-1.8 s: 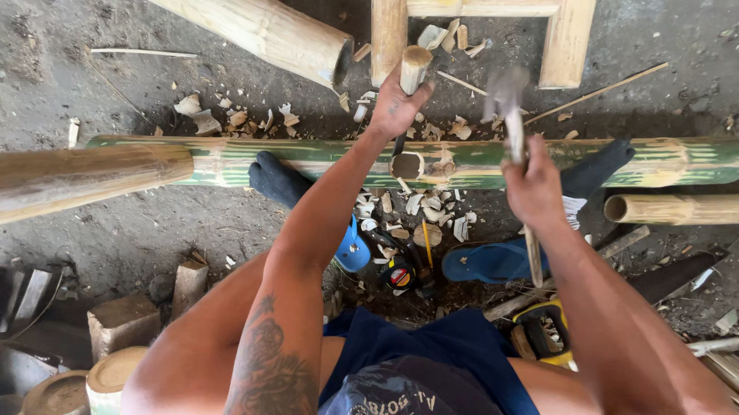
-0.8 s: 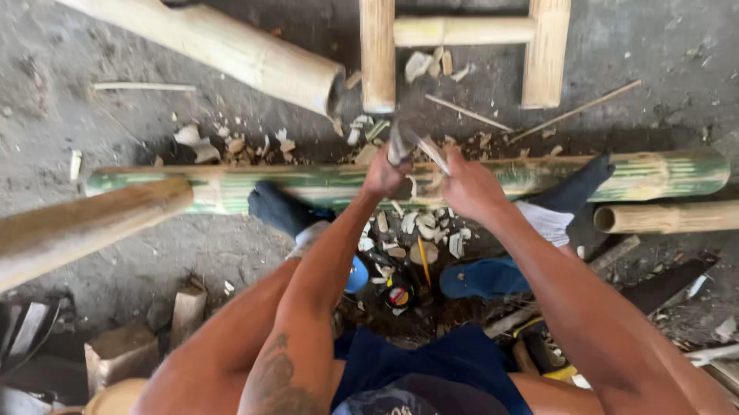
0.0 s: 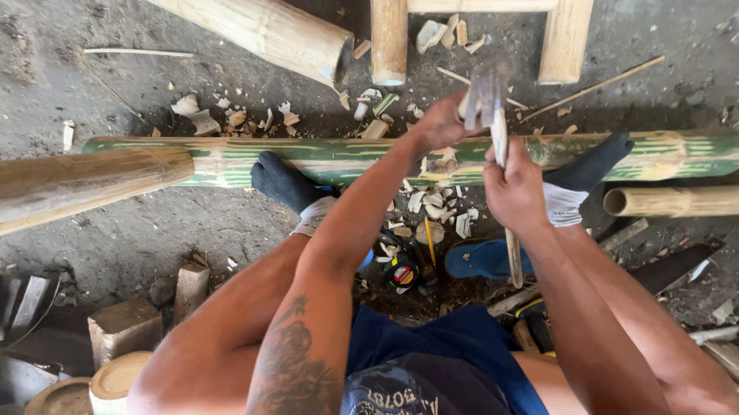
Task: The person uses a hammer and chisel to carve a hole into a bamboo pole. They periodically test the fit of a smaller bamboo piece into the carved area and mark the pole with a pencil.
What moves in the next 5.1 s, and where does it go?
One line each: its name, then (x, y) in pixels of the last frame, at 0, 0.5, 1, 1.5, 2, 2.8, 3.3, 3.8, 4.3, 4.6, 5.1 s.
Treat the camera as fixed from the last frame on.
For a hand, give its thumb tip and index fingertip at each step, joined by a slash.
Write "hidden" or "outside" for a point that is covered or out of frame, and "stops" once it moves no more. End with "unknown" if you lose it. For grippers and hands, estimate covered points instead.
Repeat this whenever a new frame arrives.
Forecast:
claw hammer with wooden handle: (499, 141) (537, 117) (600, 52) (475, 151) (506, 150) (511, 125) (526, 100) (472, 122) (459, 159) (484, 150) (425, 150)
chisel with wooden handle: (460, 118) (411, 101) (410, 112) (431, 153) (430, 117) (413, 126) (405, 129) (396, 131) (421, 145) (406, 125) (387, 140)
left hand: (485, 129)/(485, 105) (428, 101)/(420, 70) (424, 111)/(423, 87) (439, 165)/(441, 130) (457, 115)/(445, 88) (437, 122)/(426, 101) (427, 126)/(417, 107) (420, 133)/(406, 108) (438, 149)/(427, 116) (433, 126)/(415, 105) (413, 130)/(393, 108)
right hand: (494, 162)/(495, 154) (528, 145)/(529, 136) (545, 77)/(560, 44) (477, 170)/(482, 161) (500, 171)/(501, 162) (509, 153)/(515, 129) (518, 142)/(520, 119) (474, 156)/(488, 134) (466, 185)/(476, 172) (481, 173)/(486, 164) (443, 167)/(452, 143)

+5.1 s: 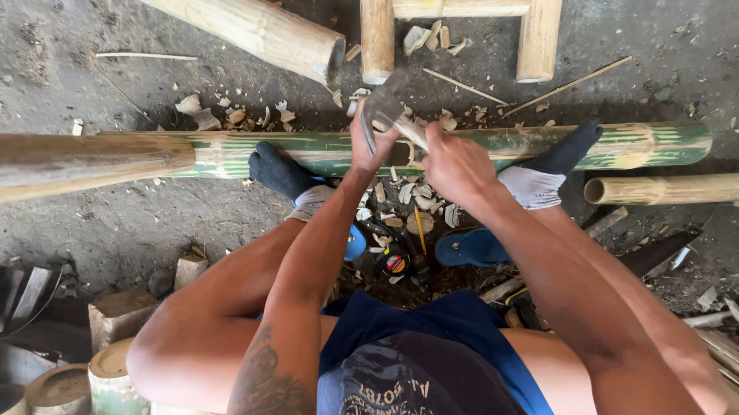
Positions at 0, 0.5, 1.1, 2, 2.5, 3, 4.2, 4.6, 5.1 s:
claw hammer with wooden handle: (413, 134) (401, 127) (418, 156) (487, 87) outside outside (484, 113) (486, 100) (429, 100)
chisel with wooden handle: (380, 130) (373, 133) (386, 147) (401, 80) (407, 75) (403, 87) (388, 100) (394, 102) (394, 115)
left hand: (403, 120)/(384, 100) (400, 129)/(381, 108) (406, 128)/(398, 116) (418, 67)/(405, 51) (424, 75)/(409, 55) (419, 80)/(404, 62) (410, 88)/(393, 73) (409, 90)/(399, 77) (416, 101)/(410, 88)
right hand: (431, 149)/(438, 127) (424, 150)/(425, 124) (429, 171)/(435, 153) (491, 111)/(491, 102) (492, 36)/(498, 9) outside (487, 135)/(488, 129) (487, 123)/(490, 115) (453, 113)/(456, 98)

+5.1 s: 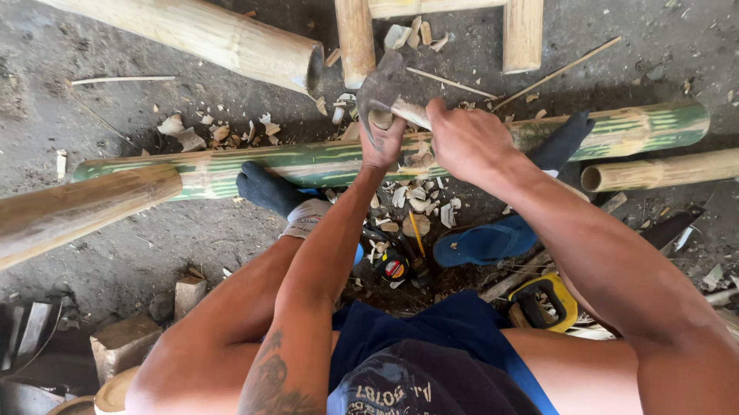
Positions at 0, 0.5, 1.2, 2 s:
claw hammer with wooden handle: (416, 115) (424, 108) (433, 142) (474, 133)
left hand: (404, 112)/(398, 98) (414, 114)/(408, 105) (405, 130)/(384, 116) (415, 113)/(403, 103)
right hand: (442, 127)/(444, 112) (451, 128)/(451, 109) (448, 163)/(452, 144) (481, 159)/(481, 149)

